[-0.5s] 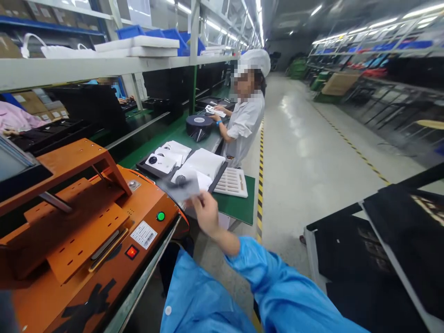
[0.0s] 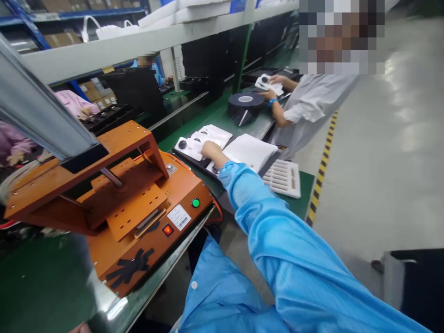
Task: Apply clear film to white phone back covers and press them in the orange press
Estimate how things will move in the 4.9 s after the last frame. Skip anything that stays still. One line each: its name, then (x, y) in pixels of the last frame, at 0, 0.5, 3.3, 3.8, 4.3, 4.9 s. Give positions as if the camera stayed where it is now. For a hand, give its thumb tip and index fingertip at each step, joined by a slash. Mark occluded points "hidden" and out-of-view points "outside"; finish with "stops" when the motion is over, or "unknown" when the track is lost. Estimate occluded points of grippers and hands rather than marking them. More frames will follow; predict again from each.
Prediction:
white phone back cover: (191, 148) (197, 150) stops

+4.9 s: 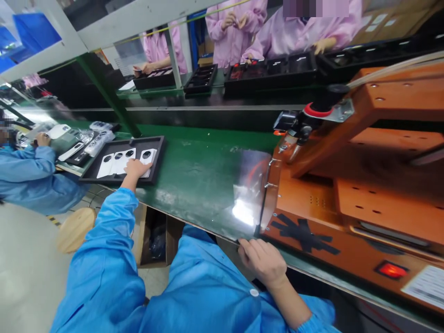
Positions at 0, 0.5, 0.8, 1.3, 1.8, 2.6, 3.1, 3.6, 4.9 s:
white phone back cover: (146, 162) (154, 169) stops
white phone back cover: (128, 157) (156, 168) (180, 177) (200, 188) (200, 188) (200, 188) (200, 188) (207, 209) (208, 209)
clear film piece: hidden hidden hidden hidden (241, 225) (240, 217) (239, 214) (212, 196) (204, 196)
right hand: (241, 242)/(239, 239) (243, 240)/(238, 238) (224, 228)/(229, 213) (238, 245)/(228, 235) (239, 250)/(241, 254) (243, 232)/(242, 233) (249, 218)/(251, 222) (214, 193)/(216, 198) (210, 191)/(211, 197)

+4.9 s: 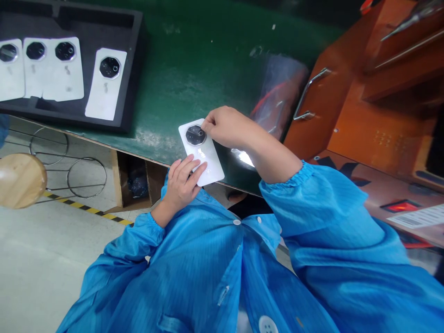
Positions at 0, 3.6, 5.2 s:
white phone back cover: (201, 152) outside hidden
right hand: (205, 126)/(208, 135) outside unknown

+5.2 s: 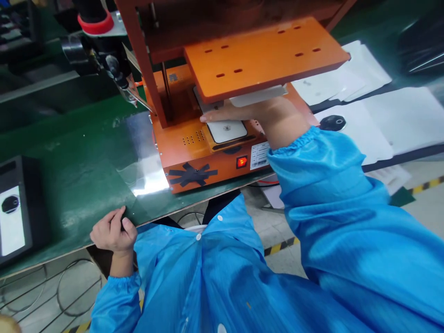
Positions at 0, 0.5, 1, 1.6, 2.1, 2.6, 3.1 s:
white phone back cover: (258, 95) (258, 95) (242, 106) (254, 113) hidden (397, 25) (335, 66)
white phone back cover: hidden hidden (222, 124) (207, 119) (230, 114) (231, 143) (231, 143)
left hand: (125, 216)/(122, 208) (142, 276)/(140, 249) (185, 260)/(208, 248) (189, 135)/(200, 119) (238, 146)/(234, 116) (233, 177)/(240, 160) (183, 200)/(187, 190)

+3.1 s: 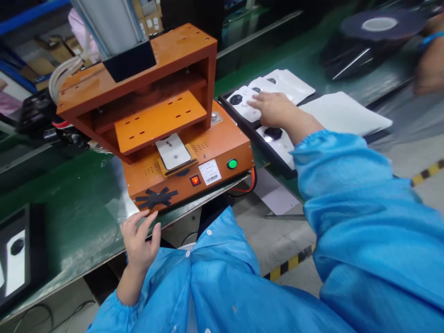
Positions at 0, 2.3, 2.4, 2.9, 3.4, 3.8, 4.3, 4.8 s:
white phone back cover: (246, 105) (201, 143) hidden hidden hidden hidden hidden hidden
white phone back cover: hidden hidden (61, 254) (88, 247) stops
clear film piece: hidden hidden hidden (135, 210) (135, 210) (129, 213) (129, 215) (122, 207)
right hand: (266, 88)/(261, 107) (157, 248)/(148, 253) (152, 251)/(142, 254) (157, 250)/(150, 252) (126, 236)/(120, 236) (120, 203)/(117, 202) (113, 208)/(120, 207) (113, 206)/(117, 207)

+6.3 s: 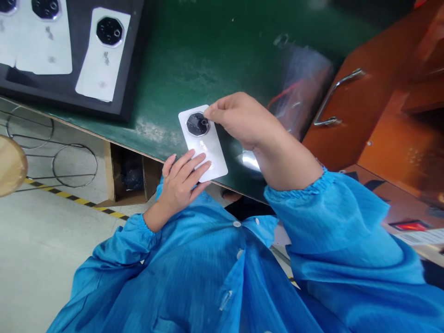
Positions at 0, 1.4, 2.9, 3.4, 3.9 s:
white phone back cover: (203, 143) (204, 143) (204, 145) (277, 232) outside
right hand: (202, 110)/(209, 122) (204, 111)/(208, 119) (213, 169)/(213, 150) (274, 253)/(257, 234) outside

